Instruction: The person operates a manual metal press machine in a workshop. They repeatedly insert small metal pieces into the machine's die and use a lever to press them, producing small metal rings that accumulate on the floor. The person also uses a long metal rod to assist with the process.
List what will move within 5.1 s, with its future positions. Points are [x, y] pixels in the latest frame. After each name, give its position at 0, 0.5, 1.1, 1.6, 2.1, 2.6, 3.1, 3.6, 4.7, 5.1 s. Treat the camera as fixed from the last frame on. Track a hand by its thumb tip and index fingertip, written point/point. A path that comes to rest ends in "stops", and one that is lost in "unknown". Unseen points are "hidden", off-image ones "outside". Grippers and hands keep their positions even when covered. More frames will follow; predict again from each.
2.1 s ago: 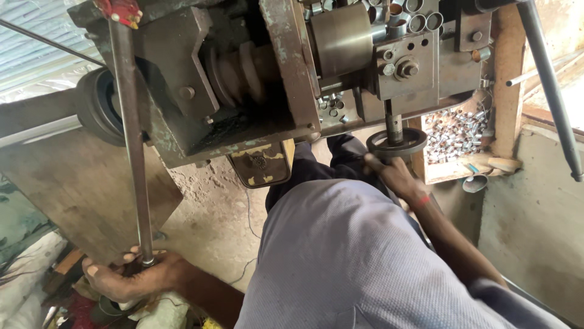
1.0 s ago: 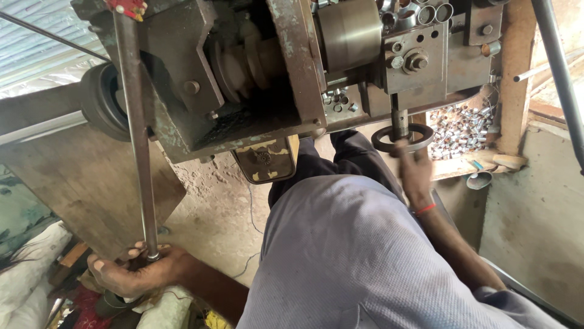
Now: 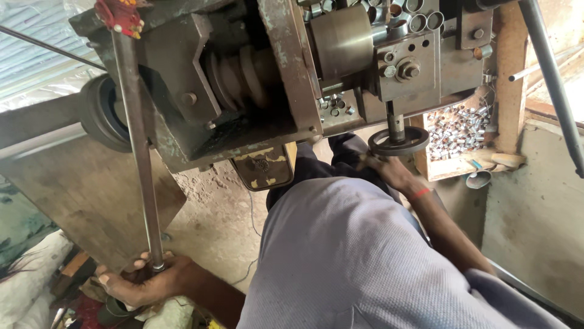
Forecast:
left hand: [150, 251]/[109, 278] [138, 250]/[103, 275] [154, 240]/[102, 271] [139, 247]/[104, 268] [141, 248]/[102, 271] [137, 252]/[101, 274] [141, 247]/[98, 273] [136, 247]/[98, 271] [144, 250]/[105, 272] [146, 243]/[99, 272]
right hand: [365, 157]/[364, 164] [418, 140]/[409, 134] [437, 138]/[409, 144] [454, 133]/[428, 158] [427, 137]/[408, 149] [404, 160]/[395, 167] [370, 155]/[373, 158] [396, 149]/[390, 164] [382, 153]/[381, 158] [388, 161]/[388, 173]

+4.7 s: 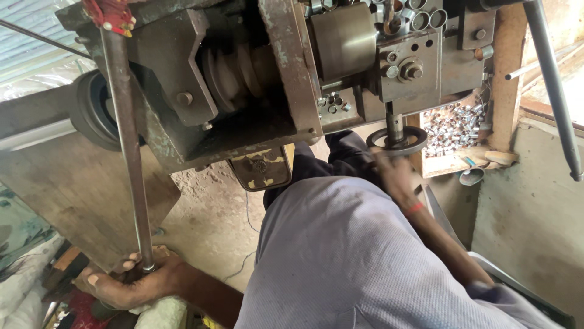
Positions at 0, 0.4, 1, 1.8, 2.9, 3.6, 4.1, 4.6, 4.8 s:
left hand: [136, 253]/[97, 278] [139, 248]/[90, 279] [126, 253]/[88, 279] [112, 263]/[86, 277] [131, 255]/[92, 278] [138, 249]/[92, 281] [133, 253]/[90, 280] stops
right hand: [378, 152]/[376, 157] [384, 159]/[384, 172] [397, 157]/[388, 160] [446, 133]/[411, 151] [396, 165]/[387, 170] [412, 150]/[405, 141] [434, 140]/[408, 138] [448, 134]/[414, 152] [450, 127]/[418, 152]

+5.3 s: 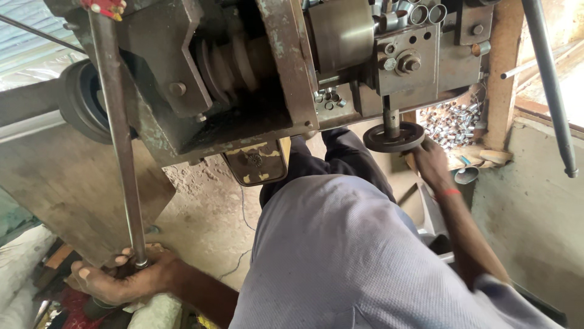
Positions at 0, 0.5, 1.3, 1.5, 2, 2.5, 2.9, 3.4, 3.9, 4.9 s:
left hand: [127, 250]/[88, 273] [137, 250]/[93, 279] [127, 249]/[88, 273] [124, 247]/[88, 272] [126, 248]/[86, 274] [125, 248]/[85, 273] [129, 258]/[93, 277] [123, 250]/[82, 276] [113, 258]/[82, 271] [123, 251]/[87, 275]
right hand: [408, 138]/[402, 145] [381, 143]/[380, 140] [430, 134]/[404, 137] [442, 131]/[411, 146] [443, 126]/[414, 151] [412, 143]/[406, 146] [393, 145]/[383, 141] [391, 139]/[389, 134] [436, 134]/[406, 136] [380, 140]/[378, 138]

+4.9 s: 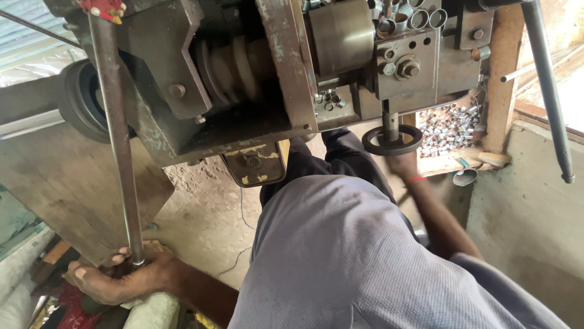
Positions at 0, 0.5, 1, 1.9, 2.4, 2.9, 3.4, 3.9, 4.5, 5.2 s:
left hand: [120, 248]/[83, 271] [123, 256]/[88, 278] [119, 248]/[82, 271] [130, 238]/[86, 265] [124, 246]/[90, 266] [128, 247]/[84, 272] [119, 247]/[82, 270] [123, 247]/[87, 269] [124, 244]/[88, 266] [121, 249]/[87, 267]
right hand: [380, 140]/[378, 138] [392, 146]/[390, 135] [388, 141]/[384, 136] [446, 131]/[415, 152] [393, 148]/[387, 159] [373, 165]/[370, 167] [376, 162]/[373, 159] [411, 139]/[394, 142] [446, 131]/[414, 152] [409, 141]/[403, 146]

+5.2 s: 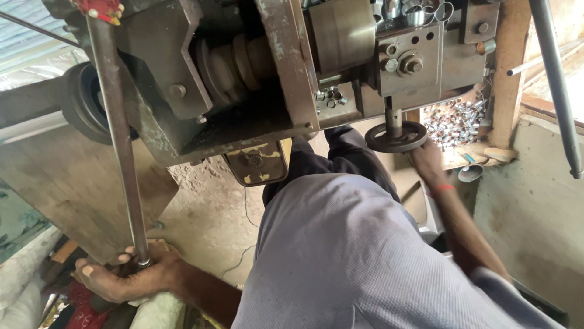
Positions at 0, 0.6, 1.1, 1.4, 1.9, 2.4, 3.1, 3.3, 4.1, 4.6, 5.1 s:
left hand: [124, 249]/[91, 267] [124, 247]/[86, 272] [124, 246]/[84, 271] [130, 244]/[89, 265] [127, 245]/[93, 267] [124, 250]/[90, 266] [124, 249]/[86, 272] [123, 247]/[86, 269] [128, 247]/[88, 267] [130, 248]/[91, 270] [140, 245]/[90, 272]
right hand: [411, 137]/[405, 143] [370, 150]/[360, 140] [375, 156]/[368, 162] [439, 133]/[408, 134] [447, 126]/[414, 142] [369, 139]/[370, 138] [370, 144]/[374, 142] [397, 152]/[388, 155] [447, 128]/[412, 145] [445, 122]/[418, 148] [409, 146]/[402, 147]

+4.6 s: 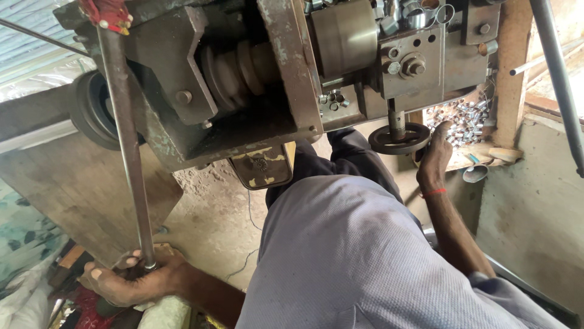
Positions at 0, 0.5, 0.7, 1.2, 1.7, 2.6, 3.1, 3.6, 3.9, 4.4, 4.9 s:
left hand: [138, 250]/[100, 271] [148, 246]/[99, 273] [133, 250]/[90, 277] [144, 248]/[95, 270] [135, 249]/[96, 271] [132, 251]/[93, 272] [132, 248]/[92, 273] [131, 253]/[95, 273] [131, 252]/[95, 273] [144, 249]/[100, 271] [150, 245]/[101, 270]
right hand: [450, 124]/[423, 150] [414, 148]/[407, 148] [373, 159]/[369, 160] [391, 164]/[381, 167] [429, 137]/[404, 153] [442, 132]/[414, 134] [407, 157]/[398, 158] [387, 150]/[381, 151] [407, 141]/[401, 133] [446, 133]/[415, 144] [456, 127]/[425, 149]

